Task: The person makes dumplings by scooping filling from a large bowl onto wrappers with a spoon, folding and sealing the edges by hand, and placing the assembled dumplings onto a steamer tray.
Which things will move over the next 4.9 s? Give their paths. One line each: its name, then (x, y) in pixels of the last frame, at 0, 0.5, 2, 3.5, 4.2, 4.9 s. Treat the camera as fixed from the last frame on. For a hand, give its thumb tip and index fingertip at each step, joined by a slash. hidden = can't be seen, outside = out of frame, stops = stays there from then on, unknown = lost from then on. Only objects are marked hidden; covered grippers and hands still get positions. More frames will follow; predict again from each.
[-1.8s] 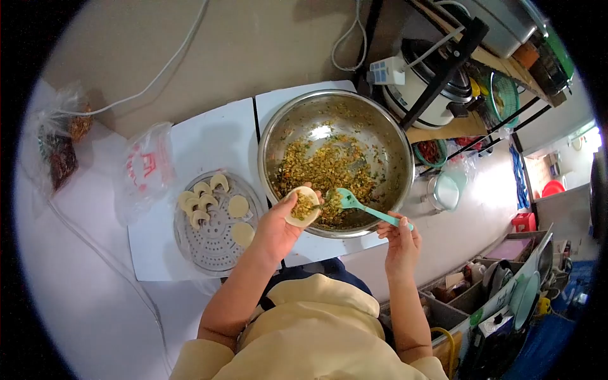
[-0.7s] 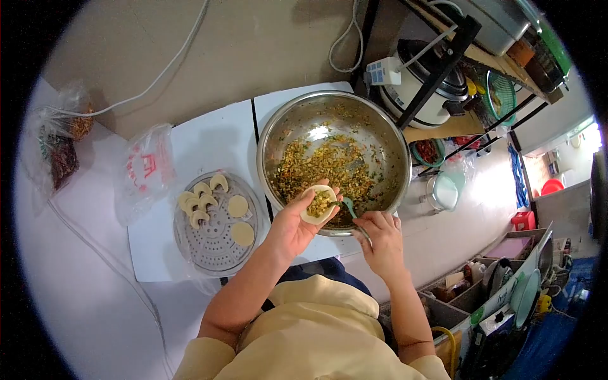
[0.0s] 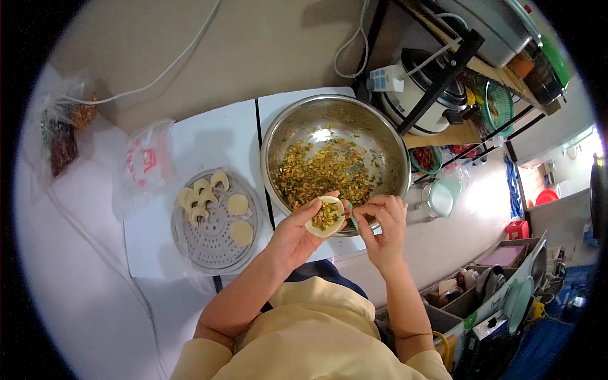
round dumpling wrapper: (325, 217) (320, 215) (340, 211) (340, 216) (347, 208) (349, 210)
left hand: (316, 200)/(336, 194) (311, 199)/(332, 193) (348, 232)/(355, 192) (341, 216)/(347, 204) (341, 207)/(351, 198) (347, 209)/(347, 201)
right hand: (356, 219)/(359, 212) (344, 228)/(340, 216) (348, 231)/(356, 207) (351, 215)/(356, 210) (365, 206)/(364, 200) (362, 207)/(365, 192)

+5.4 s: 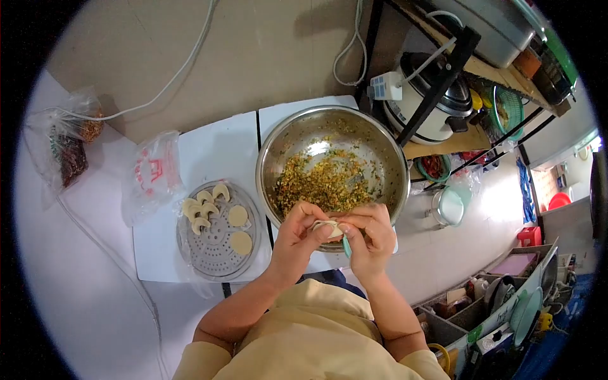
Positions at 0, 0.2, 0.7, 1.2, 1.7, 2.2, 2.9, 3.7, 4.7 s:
left hand: (329, 225)/(325, 222) (326, 225)/(322, 220) (339, 233)/(333, 193) (342, 234)/(333, 188) (340, 232)/(344, 216) (343, 232)/(348, 221) (342, 235)/(349, 232) (340, 231)/(348, 231) (340, 247)/(347, 232)
right hand: (341, 227)/(342, 215) (338, 226)/(339, 219) (341, 220)/(342, 210) (342, 221)/(342, 215) (342, 223)/(339, 216) (342, 219)/(338, 210) (342, 218)/(340, 214) (339, 213)/(336, 208) (332, 223)/(327, 220)

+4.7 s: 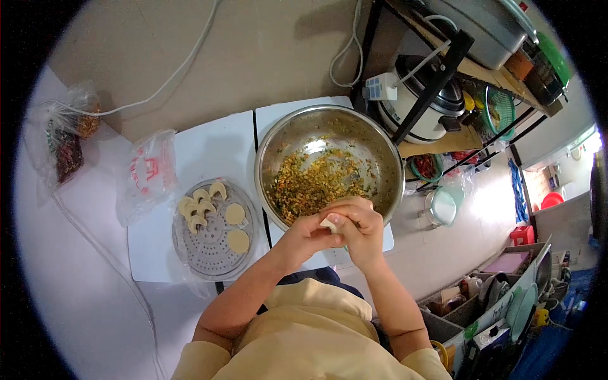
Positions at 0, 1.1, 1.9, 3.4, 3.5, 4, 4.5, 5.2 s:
teal plastic spoon: (346, 242) (346, 242) (346, 242) (346, 242) (346, 242) (348, 223) (340, 230) (359, 220)
round dumpling wrapper: (330, 225) (320, 210) (296, 235) (199, 232) stops
round dumpling wrapper: (235, 214) (235, 214) (235, 214) (235, 214) (234, 213) (227, 212) (249, 224) (296, 221)
left hand: (341, 239)/(347, 225) (318, 214)/(324, 213) (295, 250)/(301, 216) (229, 216)/(223, 213) (231, 213)/(224, 210) (226, 214)/(225, 212) (231, 214)/(243, 214) (291, 216)/(301, 209)
right hand: (333, 216)/(328, 213) (335, 225)/(337, 234) (295, 235)/(293, 223) (376, 246)/(373, 230) (365, 253)/(362, 231) (366, 235)/(365, 227) (361, 236)/(355, 231) (394, 227)/(379, 222)

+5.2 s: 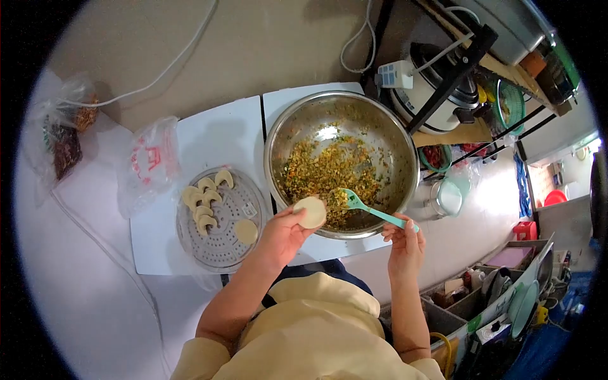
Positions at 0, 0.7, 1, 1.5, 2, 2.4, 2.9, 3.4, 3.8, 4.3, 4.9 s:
teal plastic spoon: (377, 213) (360, 223) (391, 219) (378, 226) (367, 222) (361, 223) (366, 234) stops
round dumpling wrapper: (310, 213) (327, 199) (328, 197) (328, 197) (306, 184) (308, 190) (345, 216) (344, 220) (342, 220) (341, 222) (354, 232)
left hand: (304, 208)/(314, 200) (315, 187)/(331, 187) (319, 186)/(333, 181) (319, 186)/(333, 179) (303, 179)/(312, 170) (297, 178)/(311, 174) (339, 204)/(355, 199) (328, 201)/(351, 203) (324, 197)/(352, 202) (323, 196)/(353, 201) (352, 252)/(365, 216)
right hand: (411, 220)/(396, 215) (369, 252)/(372, 237) (410, 243)/(407, 232) (390, 251)/(393, 243) (369, 236)/(370, 228) (369, 239)/(373, 232) (352, 234)/(354, 224) (335, 251)/(335, 237) (335, 253)/(337, 236) (338, 255)/(339, 238) (350, 249)/(349, 234)

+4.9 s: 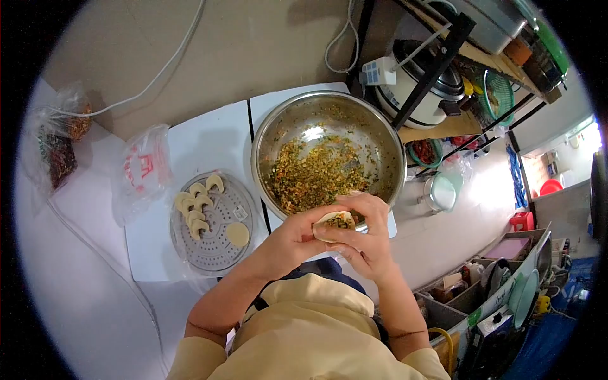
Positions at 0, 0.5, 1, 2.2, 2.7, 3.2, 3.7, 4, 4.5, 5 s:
round dumpling wrapper: (334, 225) (336, 223) (334, 218) (328, 200) (325, 208) (326, 213) (327, 213) (326, 213) (326, 206) (333, 210)
left hand: (337, 246)/(348, 211) (341, 237)/(351, 203) (332, 224)/(344, 201) (322, 200)/(333, 186) (332, 209)/(329, 200) (336, 219)/(330, 196) (340, 222)/(334, 184) (339, 222)/(337, 182) (337, 215)/(342, 208) (342, 219)/(344, 215)
right hand: (334, 244)/(332, 228) (343, 233)/(343, 218) (348, 229)/(355, 213) (345, 203)/(346, 197) (343, 207)/(345, 200) (343, 210)/(343, 201) (345, 211)/(344, 202) (343, 213)/(340, 204) (342, 211)/(341, 199) (341, 208)/(339, 199)

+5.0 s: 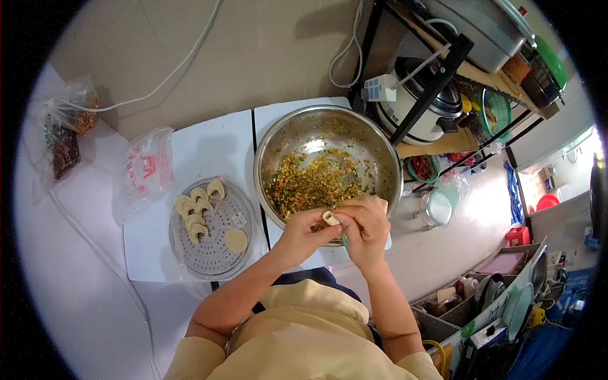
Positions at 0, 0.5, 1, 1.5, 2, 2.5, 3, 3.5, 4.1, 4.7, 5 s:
teal plastic spoon: (345, 241) (345, 241) (345, 241) (345, 241) (345, 241) (345, 241) (345, 241) (345, 241) (345, 241) (345, 241) (339, 229)
round dumpling wrapper: (331, 219) (335, 227) (333, 226) (333, 227) (333, 227) (326, 211) (321, 204) (320, 204) (307, 223) (217, 220) (211, 215)
left hand: (339, 229)/(342, 225) (340, 227)/(341, 227) (338, 225)/(336, 227) (336, 227)/(337, 229) (336, 223)/(340, 223) (335, 220)/(341, 210) (321, 206)/(328, 205) (318, 204)/(321, 199) (312, 229)/(321, 203) (219, 222)/(221, 212) (207, 216)/(207, 209)
right hand: (339, 218)/(337, 210) (341, 217)/(341, 209) (340, 216)/(338, 211) (340, 214)/(337, 208) (334, 210)/(328, 209) (340, 202)/(327, 197) (335, 211)/(337, 223) (336, 215)/(334, 226) (316, 220)/(316, 215) (286, 247)/(276, 228) (313, 251)/(304, 236)

